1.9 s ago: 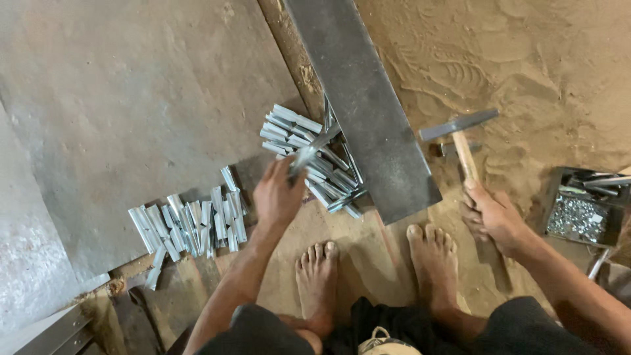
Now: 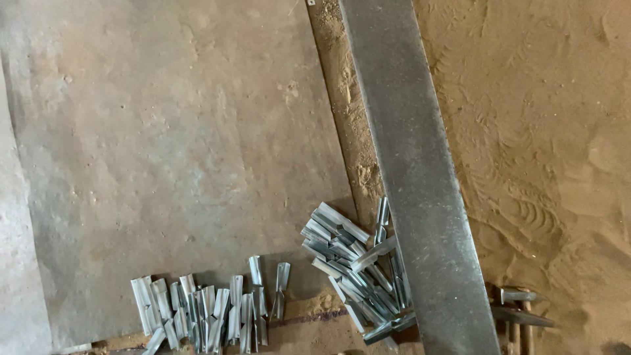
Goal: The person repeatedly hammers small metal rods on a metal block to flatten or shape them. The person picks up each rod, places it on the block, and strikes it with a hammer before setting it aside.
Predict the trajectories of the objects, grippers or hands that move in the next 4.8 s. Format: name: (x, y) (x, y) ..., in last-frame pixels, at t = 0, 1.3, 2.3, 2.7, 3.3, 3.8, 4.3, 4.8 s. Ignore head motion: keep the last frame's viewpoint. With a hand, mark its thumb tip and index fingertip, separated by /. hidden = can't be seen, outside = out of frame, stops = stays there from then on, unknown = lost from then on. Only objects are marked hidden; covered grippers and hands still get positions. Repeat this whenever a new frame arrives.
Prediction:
long wooden-handled hammer: (514, 338) outside outside outside outside outside (492, 354) (477, 333)
folded silver metal rod: hidden (314, 256) (236, 285) (399, 257) (387, 234) (393, 245) (401, 250) (402, 254)
left hand: (324, 323)/(315, 315) (334, 271)/(329, 254) (246, 299)/(258, 263) (419, 261)/(422, 240) (394, 243)/(396, 222) (401, 257)/(401, 235) (411, 262)/(410, 245) (408, 264)/(407, 244)
right hand: (468, 335)/(484, 333) outside outside (503, 350)/(491, 330) (430, 249)/(426, 243) (458, 249)/(451, 235) outside (476, 338)/(490, 330)

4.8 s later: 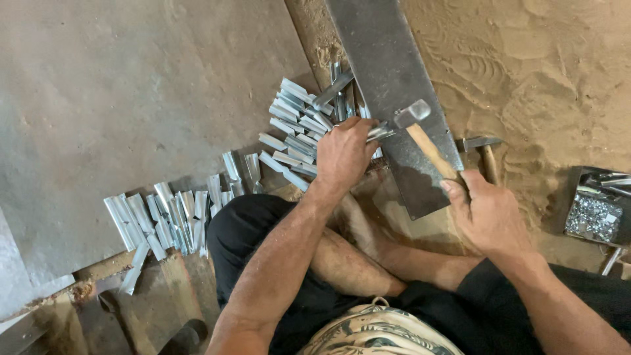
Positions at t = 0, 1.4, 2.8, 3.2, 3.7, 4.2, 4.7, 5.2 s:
long wooden-handled hammer: (444, 168) (456, 154) (461, 164) (436, 205) (436, 205) (436, 205) (436, 205) (443, 205)
folded silver metal rod: (371, 134) (375, 123) (364, 117) (333, 82) (341, 80) (358, 86) (360, 111) (370, 130)
left hand: (378, 142)/(374, 123) (380, 134)/(381, 111) (371, 125)/(360, 94) (345, 97)/(347, 72) (345, 95)/(348, 80) (353, 87)/(368, 93) (373, 115)/(369, 99) (376, 139)/(376, 121)
right hand: (446, 185)/(459, 180) (448, 178)/(463, 171) (444, 181)/(450, 199) (462, 142)/(448, 161) (548, 111)/(552, 100) (436, 95)/(437, 86) (405, 97)/(406, 87) (435, 211)/(461, 205)

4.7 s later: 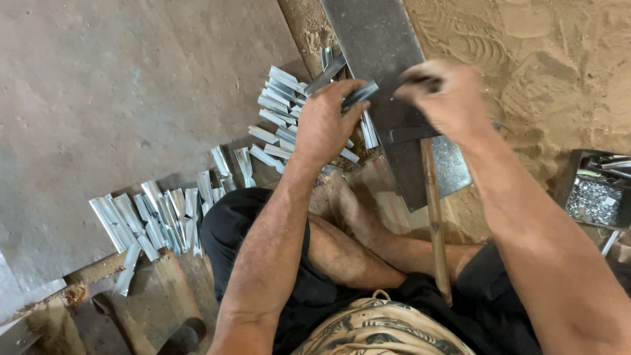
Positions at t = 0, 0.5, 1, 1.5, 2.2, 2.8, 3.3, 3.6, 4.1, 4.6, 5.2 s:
long wooden-handled hammer: (434, 197) (441, 196) (455, 155) (447, 153) (486, 130) (462, 135) (470, 138) (511, 130) (465, 166) (448, 200) (448, 200)
folded silver metal rod: (353, 99) (364, 118) (368, 121) (362, 121) (367, 109) (365, 110) (367, 110) (366, 109) (264, 92) (141, 204) hidden
left hand: (367, 103)/(362, 85) (371, 128)/(370, 109) (376, 128)/(371, 111) (372, 131)/(367, 110) (374, 121)/(370, 101) (374, 120)/(371, 99) (373, 122)/(368, 102) (374, 120)/(365, 100) (279, 98)/(258, 75) (202, 163)/(169, 147) (249, 153)/(234, 152)
right hand: (400, 82)/(401, 71) (433, 200)/(459, 193) (457, 171)/(468, 172) (447, 173)/(459, 165) (466, 164)/(477, 154) (448, 166)/(456, 157) (447, 166)/(450, 169) (471, 166)/(469, 174) (449, 180)/(451, 203) (409, 239)/(401, 239) (434, 174)/(427, 171)

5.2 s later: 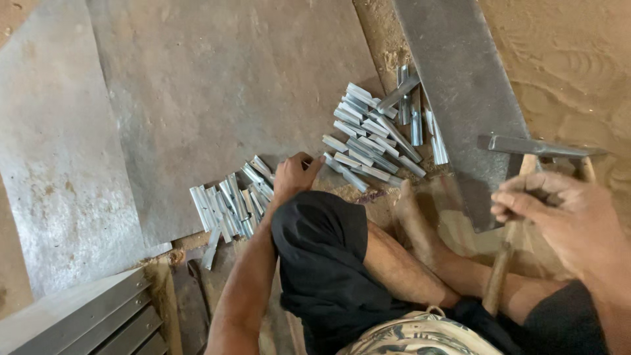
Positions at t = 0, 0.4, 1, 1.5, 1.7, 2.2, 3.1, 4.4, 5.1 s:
long wooden-handled hammer: (513, 222) (513, 222) (520, 216) (532, 178) (508, 179) (570, 165) (535, 165) (555, 187) (501, 219)
folded silver metal rod: (345, 173) (330, 165) (424, 109) (431, 138) (431, 139) (432, 121) (454, 116) (442, 106) (419, 86)
left hand: (321, 160)/(308, 159) (315, 148)/(316, 149) (420, 118)/(413, 94) (436, 145)/(432, 127) (438, 147)/(433, 129) (438, 131)/(428, 111) (450, 131)/(447, 109) (439, 121)/(431, 102) (443, 90)/(444, 82)
right hand: (512, 197)/(504, 193) (455, 106)/(464, 98) (504, 220)/(531, 217) (535, 209)/(553, 207) (513, 209)/(535, 197) (557, 196)/(579, 201) (530, 197)/(549, 195) (528, 192)/(533, 188) (575, 173)/(566, 164)

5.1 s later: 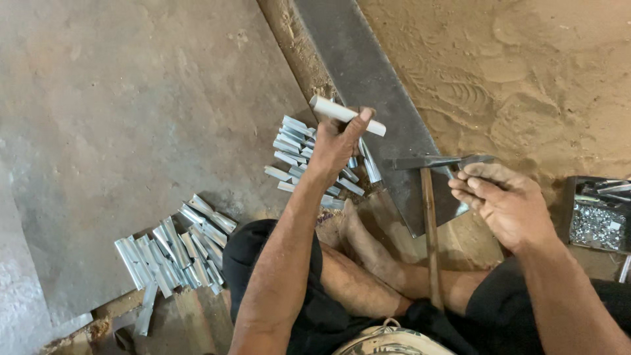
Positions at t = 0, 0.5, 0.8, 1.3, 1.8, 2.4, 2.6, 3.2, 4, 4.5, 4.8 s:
long wooden-handled hammer: (431, 222) (431, 222) (431, 222) (448, 208) (436, 184) (457, 169) (462, 172) (431, 164) (433, 164) (512, 183) (436, 177)
folded silver metal rod: (347, 115) (344, 109) (353, 127) (363, 149) (366, 151) (353, 136) (362, 137) (365, 139) (362, 141) (364, 141) (348, 139)
left hand: (367, 119)/(367, 112) (355, 119)/(341, 97) (363, 133)/(355, 116) (371, 157)/(366, 141) (374, 160)/(370, 144) (364, 145)/(354, 126) (371, 146)/(364, 127) (371, 147)/(367, 131) (370, 148)/(365, 132) (373, 151)/(365, 135) (350, 143)/(341, 126)
right hand: (476, 178)/(468, 171) (384, 122)/(387, 123) (373, 122)/(384, 117) (445, 224)/(461, 217) (447, 202)/(452, 194) (464, 194)/(478, 186) (467, 196)/(478, 191) (438, 187)/(449, 181) (434, 189)/(445, 178) (473, 196)/(466, 196) (437, 191)/(443, 208)

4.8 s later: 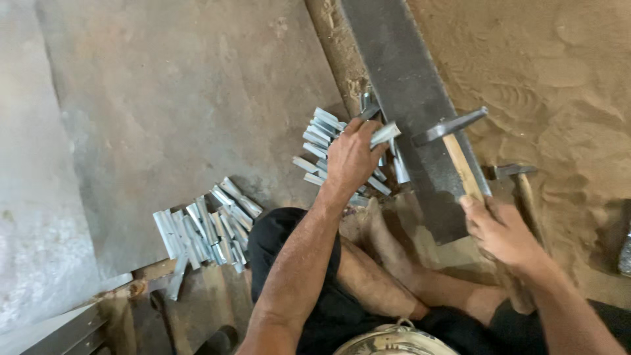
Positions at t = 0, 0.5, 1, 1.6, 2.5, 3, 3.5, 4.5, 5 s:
long wooden-handled hammer: (469, 184) (486, 186) (486, 186) (486, 186) (486, 186) (492, 187) (497, 188) (489, 209) (468, 208)
folded silver metal rod: (380, 136) (209, 213) hidden hidden hidden hidden hidden hidden hidden
folded silver metal rod: hidden hidden hidden hidden (294, 161) (296, 129) (400, 163) (398, 173) (399, 174)
left hand: (381, 140)/(373, 122) (233, 194)/(213, 177) (344, 181)/(349, 166) (350, 184)/(332, 170) (313, 158)/(299, 160) (314, 128)/(308, 120) (398, 167)/(395, 145) (401, 186)/(407, 158) (402, 183)/(403, 160)
right hand: (469, 197)/(473, 215) (540, 184)/(552, 182) outside (448, 146)/(448, 136) (509, 126)/(495, 124) (400, 131)/(406, 127) (487, 196)/(520, 202) (488, 225)/(509, 241) (468, 228)/(490, 232)

